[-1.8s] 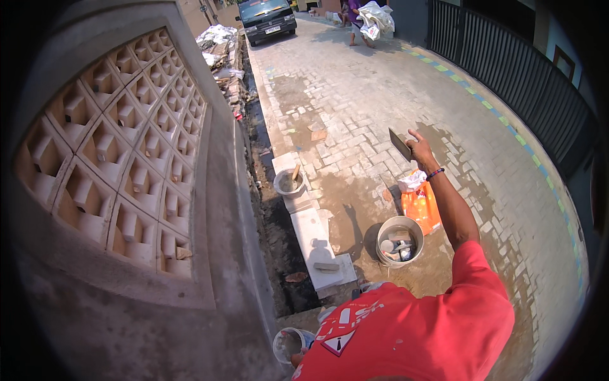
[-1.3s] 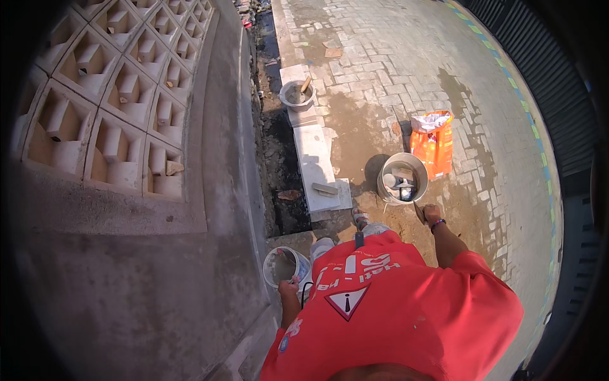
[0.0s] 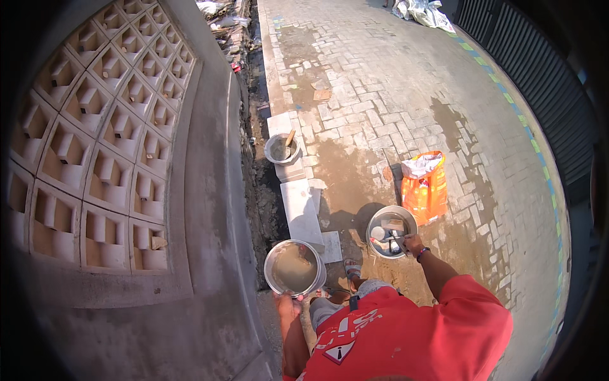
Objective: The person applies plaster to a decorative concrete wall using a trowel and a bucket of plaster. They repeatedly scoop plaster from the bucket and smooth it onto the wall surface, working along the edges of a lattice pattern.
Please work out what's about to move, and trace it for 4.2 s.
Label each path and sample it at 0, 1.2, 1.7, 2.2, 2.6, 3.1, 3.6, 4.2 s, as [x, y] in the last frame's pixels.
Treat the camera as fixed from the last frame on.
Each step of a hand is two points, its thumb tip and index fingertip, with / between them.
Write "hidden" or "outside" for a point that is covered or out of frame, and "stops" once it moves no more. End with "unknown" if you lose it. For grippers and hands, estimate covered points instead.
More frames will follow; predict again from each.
small white plastic bucket: [293, 269] [301, 225] [299, 206] [303, 210] [295, 204] stops
flat rectangular plastering trowel: [400, 244] [387, 195] [412, 174] [403, 168] [391, 148] [386, 189] [395, 59] [306, 155]
left hand: [290, 292]/[279, 280] [296, 239]/[287, 237] [298, 220]/[289, 223] [305, 220]/[293, 227] [239, 176]/[223, 164] [128, 166]/[123, 149] [132, 152]/[125, 140] [122, 167]/[112, 161]
right hand: [402, 241]/[400, 240] [389, 192]/[387, 191] [411, 171]/[411, 171] [404, 162]/[401, 164] [392, 148]/[389, 147] [388, 185]/[387, 185] [396, 58]/[398, 56] [309, 151]/[306, 153]

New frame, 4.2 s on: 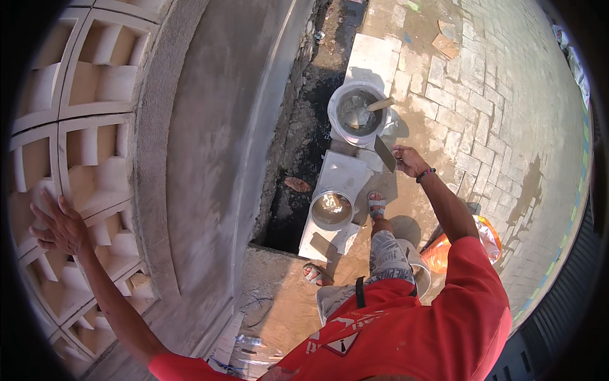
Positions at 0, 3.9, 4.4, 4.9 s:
flat rectangular plastering trowel: [385, 153] [348, 126] [370, 144] [399, 223]
left hand: [60, 200]/[44, 194] [49, 223]/[28, 212] [60, 195]/[43, 188] [195, 238]/[179, 221]
right hand: [393, 153]/[387, 147] [351, 117]/[348, 118] [377, 139]/[368, 137] [406, 222]/[396, 218]

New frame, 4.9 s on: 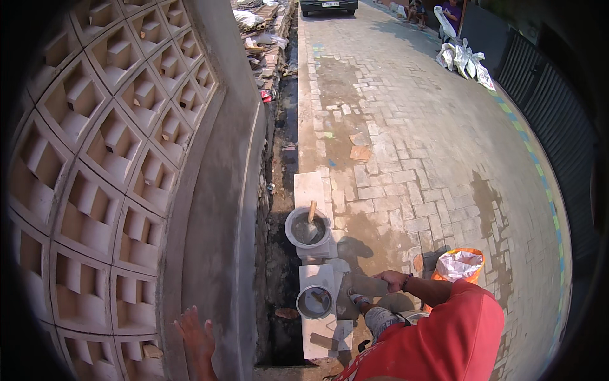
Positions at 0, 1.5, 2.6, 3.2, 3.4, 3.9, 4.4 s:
flat rectangular plastering trowel: [369, 285] outside hidden hidden hidden hidden hidden

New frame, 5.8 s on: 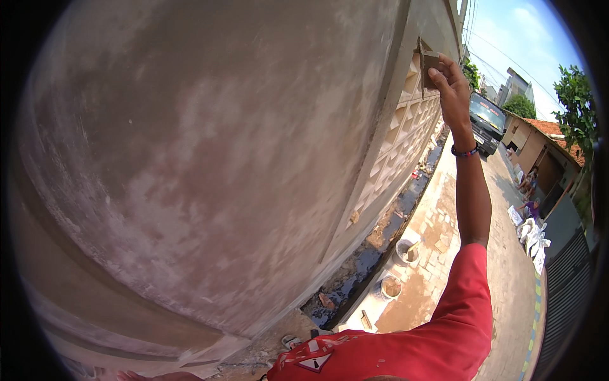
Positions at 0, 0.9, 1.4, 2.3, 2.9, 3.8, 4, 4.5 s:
flat rectangular plastering trowel: [429, 70] [405, 53] [410, 54] [393, 98] [401, 71] [400, 125] [411, 124] [440, 40]
left hand: outside/[128, 380] outside/[124, 376] outside outside/[124, 379] outside/[125, 380] outside/[122, 380] outside/[120, 377] [157, 366]/[126, 361]
right hand: [432, 70]/[432, 56] [424, 61]/[409, 45] [429, 59]/[419, 41] [411, 106]/[395, 89] [419, 77]/[405, 64] [408, 119]/[410, 104] [421, 119]/[412, 108] [443, 43]/[442, 28]

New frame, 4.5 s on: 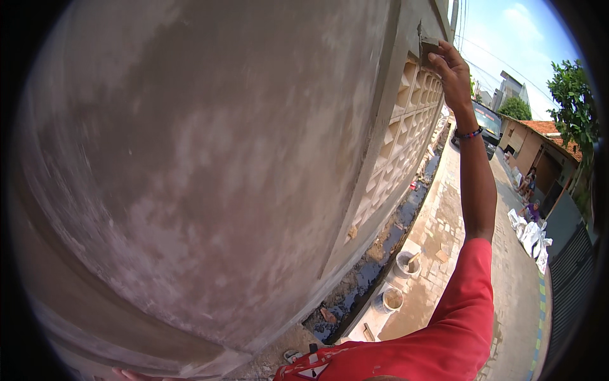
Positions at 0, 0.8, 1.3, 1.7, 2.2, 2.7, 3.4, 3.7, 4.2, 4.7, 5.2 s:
flat rectangular plastering trowel: [429, 52] [427, 38] [399, 45] [404, 10] [395, 68] [428, 16] [425, 19] [405, 5] [401, 63] [404, 44] [413, 85]
left hand: [159, 378]/[128, 372] [165, 375]/[125, 365] [166, 370]/[128, 360] [166, 366]/[126, 352] [163, 366]/[128, 351] [161, 363]/[125, 348] [166, 360]/[130, 350] [167, 359]/[128, 350] unknown
right hand: [432, 55]/[431, 40] [441, 46]/[439, 27] [418, 51]/[401, 32] [427, 15]/[412, 8] [408, 67]/[397, 59] [433, 13]/[427, 10] [438, 22]/[435, 6] [418, 3]/outside [414, 63]/[406, 51] [417, 41]/[405, 31] [424, 85]/[423, 66]

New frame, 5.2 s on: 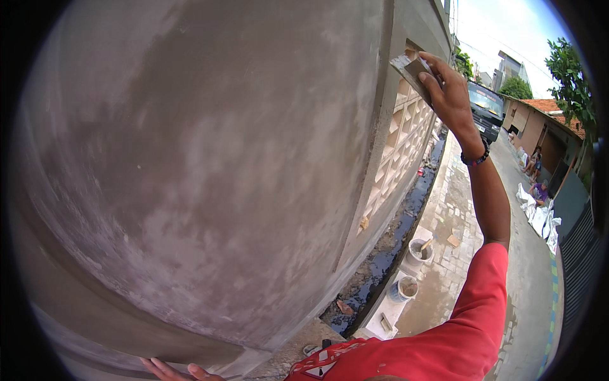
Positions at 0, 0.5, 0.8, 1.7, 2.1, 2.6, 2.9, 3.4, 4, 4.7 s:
flat rectangular plastering trowel: [413, 73] [419, 21] [405, 118] [417, 91] [391, 66] [406, 97] [399, 78] [402, 83] [401, 76] [404, 59]
left hand: [189, 365]/[151, 358] [189, 364]/[151, 359] [188, 364]/[149, 358] [184, 358]/[152, 361] [185, 358]/[150, 359] [189, 355]/[149, 356] [185, 359]/[148, 359] [185, 356]/[147, 359] [174, 358]/[145, 363] [176, 356]/[143, 359]
right hand: [424, 73]/[422, 54] [421, 12]/[415, 4] [411, 111]/[408, 96] [428, 102]/[430, 83] [407, 73]/[394, 56] [416, 96]/[417, 81] [404, 76]/[407, 66] [406, 81]/[409, 68] [414, 56]/[413, 49] [425, 58]/[424, 46]

